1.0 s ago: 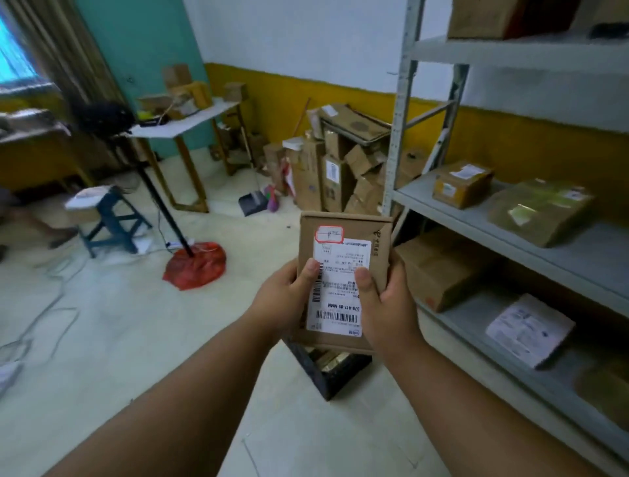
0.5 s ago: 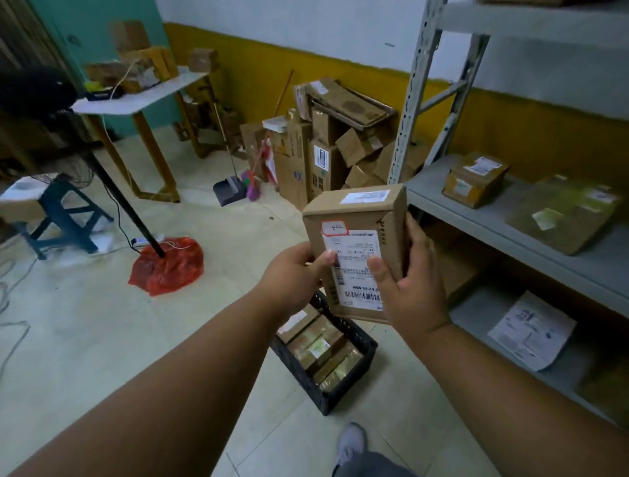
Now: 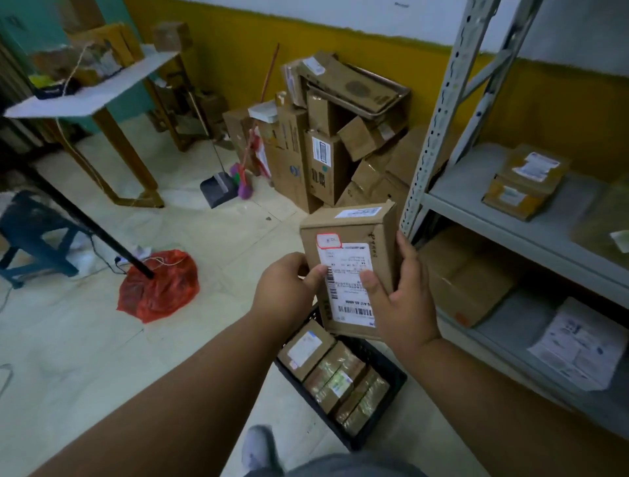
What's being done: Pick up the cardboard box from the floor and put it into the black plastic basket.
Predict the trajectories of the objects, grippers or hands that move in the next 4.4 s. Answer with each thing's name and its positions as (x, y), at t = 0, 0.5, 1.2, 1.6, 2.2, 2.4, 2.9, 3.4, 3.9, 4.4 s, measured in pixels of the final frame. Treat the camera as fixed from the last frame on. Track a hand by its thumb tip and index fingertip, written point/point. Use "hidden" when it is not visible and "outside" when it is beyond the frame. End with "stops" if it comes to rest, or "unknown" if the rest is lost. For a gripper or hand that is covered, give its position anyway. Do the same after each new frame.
small cardboard box with white shipping label and red-edged sticker: (353, 270) (364, 254) (366, 388) (363, 397) (361, 397) (361, 398) stops
left hand: (323, 261)/(321, 268) (355, 248)/(347, 256) (344, 379)/(350, 375) (342, 392)/(355, 388) (336, 383)/(356, 382) (334, 387)/(355, 384) (341, 388)/(356, 387) (356, 379)/(363, 369) (354, 376)/(362, 376) (344, 351)/(348, 343)
right hand: (364, 271)/(399, 229) (371, 254)/(411, 251) (370, 380)/(391, 390) (367, 390)/(381, 399) (371, 393)/(378, 395) (370, 397)/(379, 397) (361, 389)/(381, 384) (367, 381)/(378, 388) (361, 376)/(379, 379) (356, 367)/(369, 370)

